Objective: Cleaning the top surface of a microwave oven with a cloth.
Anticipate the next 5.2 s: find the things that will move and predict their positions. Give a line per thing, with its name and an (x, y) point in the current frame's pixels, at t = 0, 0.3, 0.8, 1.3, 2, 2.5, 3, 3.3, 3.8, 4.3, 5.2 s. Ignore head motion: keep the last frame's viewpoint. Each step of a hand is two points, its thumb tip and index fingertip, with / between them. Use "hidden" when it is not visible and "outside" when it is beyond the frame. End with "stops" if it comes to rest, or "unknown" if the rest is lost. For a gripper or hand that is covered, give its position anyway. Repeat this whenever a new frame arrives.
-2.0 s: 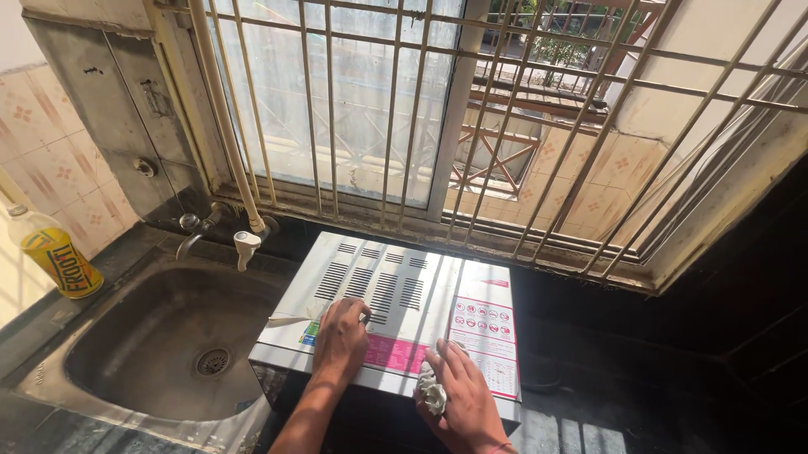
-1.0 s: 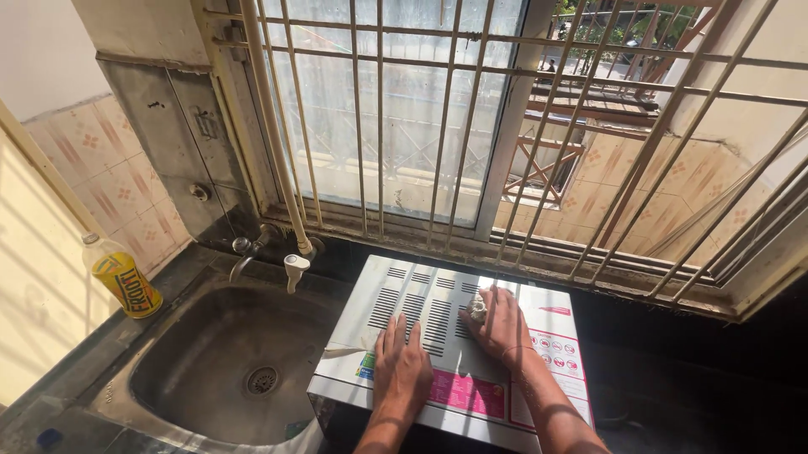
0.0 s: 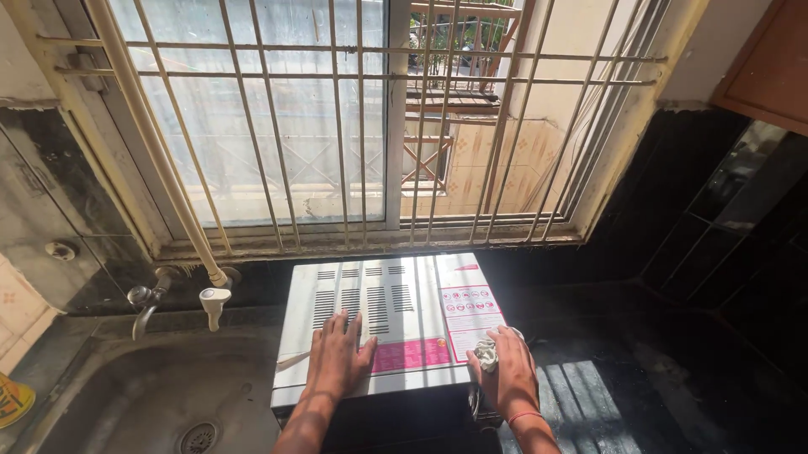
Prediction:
crumpled white cloth: (487, 353) (441, 359) (425, 385) (467, 329) (460, 346) (443, 283) (381, 312) (417, 288) (426, 288) (395, 335) (359, 363)
left hand: (374, 341)/(356, 312) (358, 337)/(362, 319) (347, 334)/(351, 322) (351, 336)/(352, 323) (353, 334)/(353, 322) (349, 331)/(345, 317) (344, 334)/(346, 317) (341, 333)/(342, 320) (344, 330)/(342, 317) (339, 334)/(337, 321) (338, 342)/(334, 318)
right hand: (471, 355)/(492, 331) (429, 360)/(456, 339) (410, 390)/(418, 360) (454, 333)/(470, 305) (448, 366)/(441, 328) (435, 291)/(440, 267) (375, 324)/(377, 290) (408, 298)/(411, 272) (420, 290)/(431, 266) (385, 346)/(385, 310) (354, 363)/(377, 334)

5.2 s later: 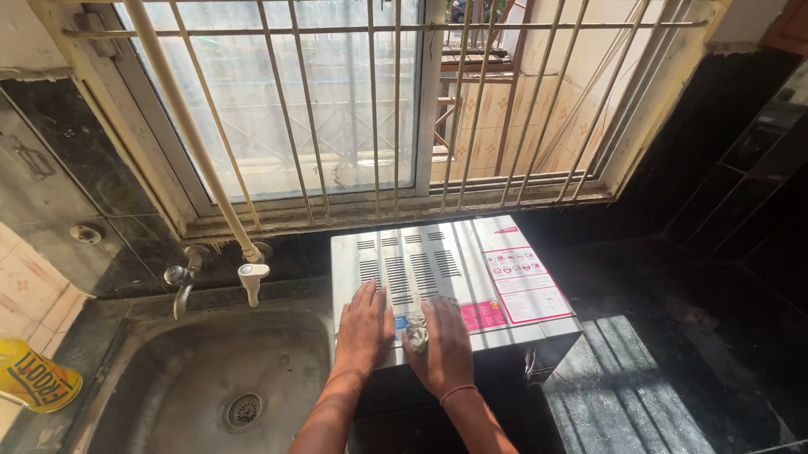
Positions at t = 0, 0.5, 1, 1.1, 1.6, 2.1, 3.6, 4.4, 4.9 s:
crumpled white cloth: (417, 332) (495, 343) (497, 339) (465, 352) (500, 362) (534, 332) (407, 373) (518, 354) (430, 371)
left hand: (389, 311)/(382, 287) (385, 312)/(380, 291) (385, 312)/(379, 293) (385, 313)/(379, 292) (383, 310)/(377, 295) (381, 314)/(380, 298) (381, 319)/(378, 304) (384, 310)/(373, 278) (387, 317)/(378, 280)
right hand: (411, 331)/(432, 302) (477, 344)/(483, 311) (485, 335)/(508, 314) (455, 347)/(474, 324) (485, 368)/(490, 333) (527, 327)/(547, 307) (402, 366)/(429, 336) (501, 357)/(522, 323) (415, 372)/(444, 338)

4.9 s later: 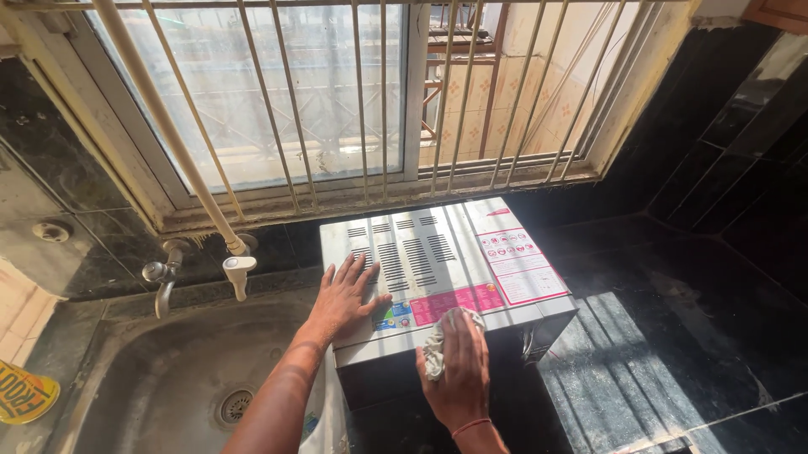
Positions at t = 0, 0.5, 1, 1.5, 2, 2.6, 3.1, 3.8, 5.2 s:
crumpled white cloth: (437, 348) (365, 375) (486, 323) (436, 329) (359, 371) (515, 317) (437, 332) (404, 348) (365, 361)
left hand: (388, 298)/(376, 263) (388, 298)/(374, 262) (389, 299)/(373, 264) (383, 296)/(371, 267) (374, 286)/(372, 267) stops
right hand: (422, 350)/(449, 314) (360, 383)/(361, 334) (476, 328)/(478, 292) (423, 334)/(435, 303) (356, 372)/(356, 332) (501, 316)/(509, 287) (424, 335)/(437, 303) (395, 353)/(394, 320) (365, 370)/(364, 335)

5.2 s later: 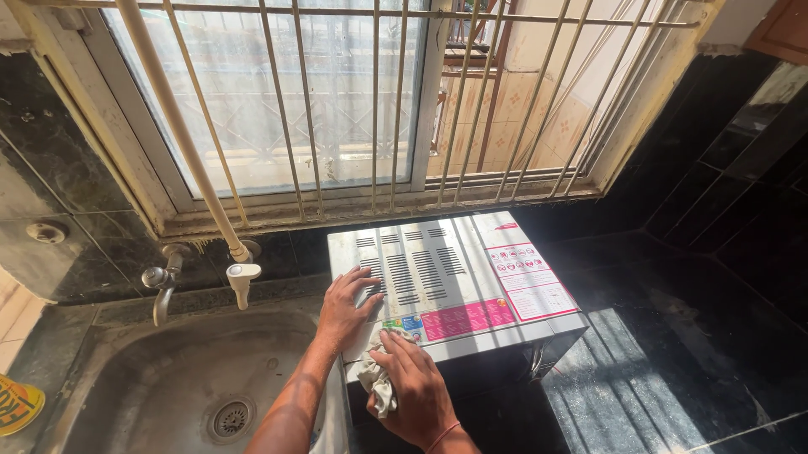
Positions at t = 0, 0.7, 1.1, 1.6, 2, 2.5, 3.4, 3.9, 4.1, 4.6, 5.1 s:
crumpled white cloth: (377, 377) (508, 323) (397, 354) (375, 385) (503, 333) (436, 347) (502, 342) (461, 344) (381, 368) (433, 370) (522, 317)
left hand: (380, 296)/(379, 282) (381, 295)/(376, 265) (383, 299)/(376, 269) (380, 295)/(376, 266) (382, 296)/(377, 269) (383, 296)/(378, 268) (382, 296)/(376, 270) (384, 296)/(377, 269) (384, 296)/(377, 268) (386, 296)/(379, 268) (395, 298)/(388, 288)
right hand: (377, 387)/(377, 351) (500, 326)/(516, 308) (390, 357)/(402, 328) (375, 391)/(376, 350) (498, 338)/(508, 316) (431, 350)/(446, 325) (497, 349)/(506, 323) (454, 347)/(469, 323) (380, 370)/(393, 339) (428, 386)/(425, 349) (514, 321)/(530, 302)

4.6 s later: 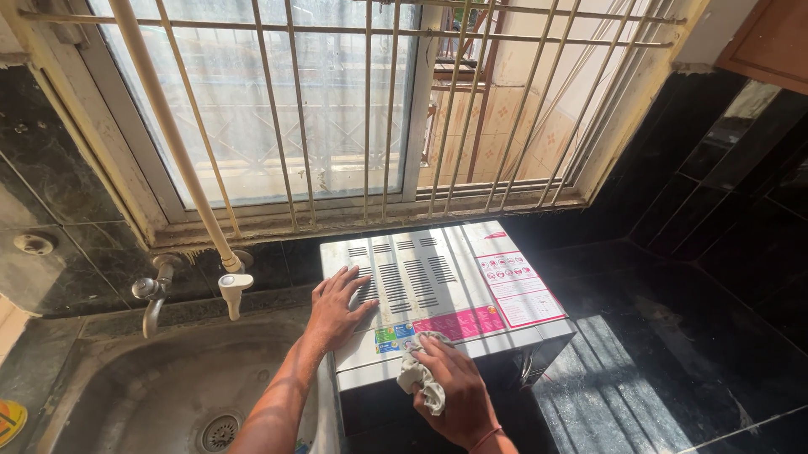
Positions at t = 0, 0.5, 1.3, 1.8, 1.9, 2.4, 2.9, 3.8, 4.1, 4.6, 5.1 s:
crumpled white cloth: (422, 375) (508, 320) (545, 308) (552, 320) (548, 311) (521, 324) (506, 281) (418, 305) (448, 290) (394, 278) (440, 299)
left hand: (374, 303)/(367, 276) (383, 305)/(377, 295) (408, 315)/(372, 292) (389, 302)/(339, 291) (392, 303)/(342, 290) (391, 306)/(344, 293) (392, 302)/(349, 290) (389, 305)/(348, 290) (389, 306)/(347, 292) (388, 304)/(348, 294) (382, 305)/(349, 294)
right hand: (417, 390)/(413, 353) (500, 324)/(515, 305) (541, 312)/(550, 295) (550, 326)/(548, 298) (547, 314)/(547, 294) (524, 332)/(514, 303) (505, 282)/(508, 264) (414, 312)/(416, 283) (444, 300)/(453, 271) (391, 284)/(398, 256) (438, 310)/(435, 277)

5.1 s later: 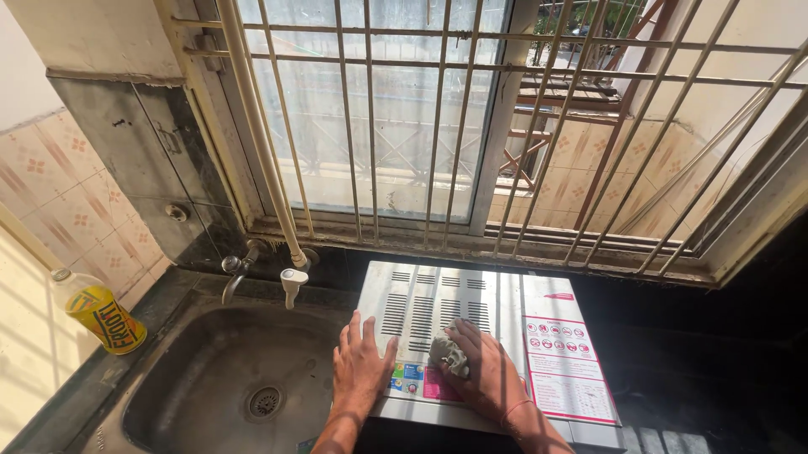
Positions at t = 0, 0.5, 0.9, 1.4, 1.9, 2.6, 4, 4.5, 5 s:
crumpled white cloth: (449, 356) (471, 299) (487, 345) (518, 300) (506, 339) (515, 290) (500, 311) (540, 317) (510, 283)
right hand: (444, 366)/(451, 329) (464, 305)/(475, 283) (493, 362)/(484, 318) (511, 310)/(523, 282) (503, 354)/(508, 314) (510, 302)/(527, 275) (502, 329)/(507, 290) (545, 331)/(546, 296) (507, 293)/(517, 265)

